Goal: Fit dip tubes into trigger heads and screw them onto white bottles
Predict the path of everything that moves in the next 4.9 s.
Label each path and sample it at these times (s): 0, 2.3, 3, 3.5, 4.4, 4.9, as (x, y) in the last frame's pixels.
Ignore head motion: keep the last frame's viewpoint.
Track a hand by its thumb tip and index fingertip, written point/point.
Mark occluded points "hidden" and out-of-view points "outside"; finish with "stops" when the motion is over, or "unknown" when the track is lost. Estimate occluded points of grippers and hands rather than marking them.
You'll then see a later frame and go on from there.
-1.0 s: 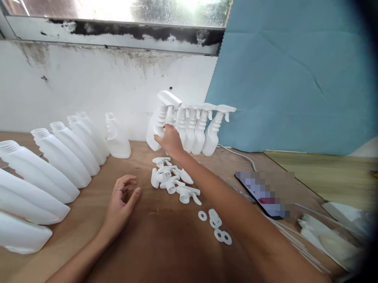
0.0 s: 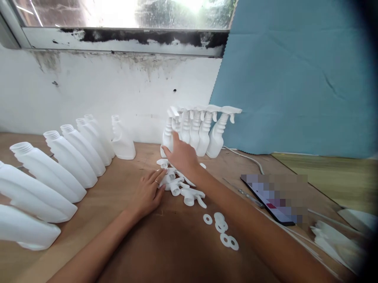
white trigger head: (164, 178) (159, 182) (182, 233) (182, 238) stops
white ring washer: (233, 244) hidden (179, 232) (181, 238) (181, 234) hidden
left hand: (163, 185)/(168, 171) (162, 189)/(165, 177) (179, 246)/(183, 224) (179, 246)/(187, 235) (180, 246)/(186, 236) (178, 244)/(184, 232)
right hand: (165, 147)/(172, 134) (217, 269)/(201, 260) (195, 242)/(181, 231) (190, 243)/(181, 237) (192, 240)/(180, 235) (191, 246)/(178, 228)

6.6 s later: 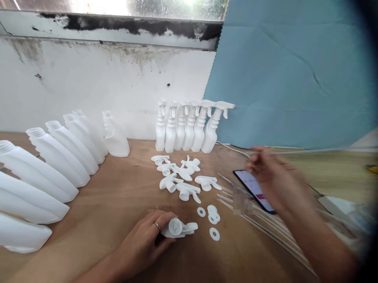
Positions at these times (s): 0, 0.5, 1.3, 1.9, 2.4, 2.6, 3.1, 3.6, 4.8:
white trigger head: (178, 229) (177, 230) (175, 226) (238, 194) (263, 185) (278, 186) (275, 186) (216, 209) (220, 215)
white plastic bottle: (116, 138) (116, 138) (116, 138) (114, 135) (149, 160) (145, 189) (145, 194) (163, 215) (169, 221)
thin translucent dip tube: (307, 151) (203, 174) (177, 177) (212, 168) (220, 177) (224, 179) (220, 184) hidden hidden
left hand: (171, 235)/(179, 222) (171, 237)/(182, 219) (173, 233)/(180, 219) (128, 139)/(105, 127) (150, 171)/(145, 148) (141, 199)/(150, 176) (141, 205)/(152, 181) (154, 229)/(175, 204) (158, 234)/(180, 211)
right hand: (262, 150)/(253, 151) (176, 216)/(179, 220) (175, 230)/(173, 219) (235, 198)/(244, 198) (269, 180)/(264, 182) (281, 181)/(280, 185) (275, 181)/(280, 188) (219, 205)/(215, 207) (211, 217)/(215, 204)

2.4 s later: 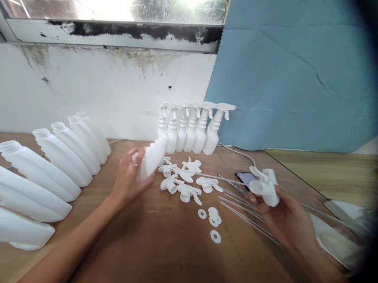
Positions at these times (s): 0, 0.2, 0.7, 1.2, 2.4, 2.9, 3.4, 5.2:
white trigger head: (265, 187) (281, 188) (278, 188) (217, 209) (221, 215) (220, 216) (222, 216) (239, 217)
white plastic bottle: (150, 160) (146, 189) (146, 194) (164, 215) (169, 221) (169, 221) (171, 222) (176, 221)
left hand: (151, 172)/(146, 148) (142, 199)/(151, 177) (143, 205)/(153, 181) (155, 229)/(176, 204) (159, 235)/(181, 212) (158, 236)/(182, 212) (159, 234)/(182, 213) (162, 229)/(170, 214)
right hand: (272, 181)/(266, 184) (284, 183)/(284, 187) (279, 183)/(283, 190) (221, 207)/(216, 208) (212, 219)/(217, 205) (209, 222)/(218, 201) (213, 214)/(217, 201) (225, 231)/(215, 206)

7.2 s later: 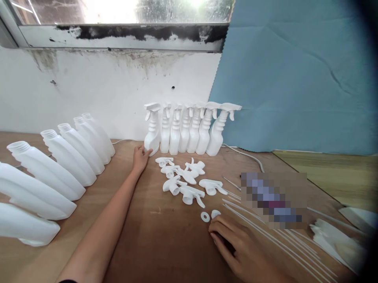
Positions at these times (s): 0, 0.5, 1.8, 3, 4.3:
white trigger head: (172, 186) (172, 186) (169, 190) (184, 236) (185, 231)
white ring washer: (216, 214) (216, 217) (216, 211) (188, 237) hidden
left hand: (151, 149)/(147, 147) (156, 145)/(152, 144) (166, 198)/(172, 190) (181, 243)/(188, 232) (174, 233)/(184, 227)
right hand: (214, 232)/(211, 241) (218, 221)/(211, 220) (218, 213)/(215, 207) (196, 244)/(187, 234) (238, 210)/(243, 220)

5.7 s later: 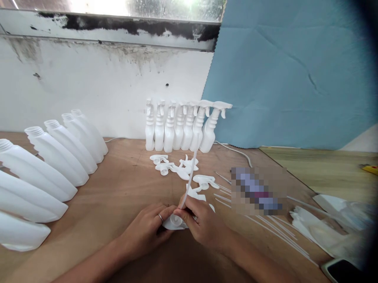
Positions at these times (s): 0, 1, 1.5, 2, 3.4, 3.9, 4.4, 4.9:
white trigger head: (175, 222) (188, 223) (240, 196) (259, 186) (213, 191) (221, 201) (224, 203) (221, 202)
white plastic bottle: (22, 232) (22, 232) hidden hidden (160, 201) (166, 208) stops
thin translucent dip tube: (193, 169) (189, 174) (217, 165) (224, 163) hidden hidden hidden hidden
left hand: (170, 227)/(180, 215) (144, 237)/(146, 206) unknown
right hand: (177, 210)/(183, 219) (188, 233)/(191, 221) (233, 199)/(238, 191) (266, 182)/(258, 181) (208, 198)/(205, 182) (214, 202)/(211, 191) (215, 204)/(215, 193) (213, 203)/(214, 193)

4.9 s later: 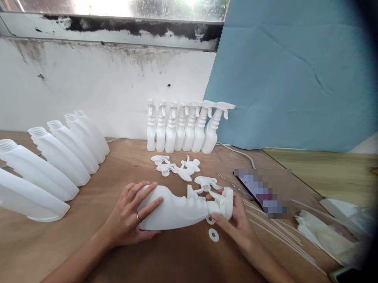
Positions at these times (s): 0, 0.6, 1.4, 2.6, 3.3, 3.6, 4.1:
white trigger head: (223, 204) (225, 208) (228, 207) (233, 222) (114, 107) (134, 105) (138, 104)
white plastic bottle: (168, 210) (169, 212) (169, 215) (169, 219) (128, 140) (138, 133) (141, 133)
left hand: (158, 224)/(162, 200) (159, 225)/(163, 200) (160, 229)/(163, 201) (138, 202)/(149, 184) (128, 150)/(122, 147) (139, 140)/(135, 139) (144, 143)/(140, 139)
right hand: (215, 206)/(216, 195) (213, 205)/(217, 193) (219, 209)/(214, 195) (217, 231)/(215, 198) (215, 225)/(210, 229) (215, 236)/(212, 234) (214, 233)/(215, 234)

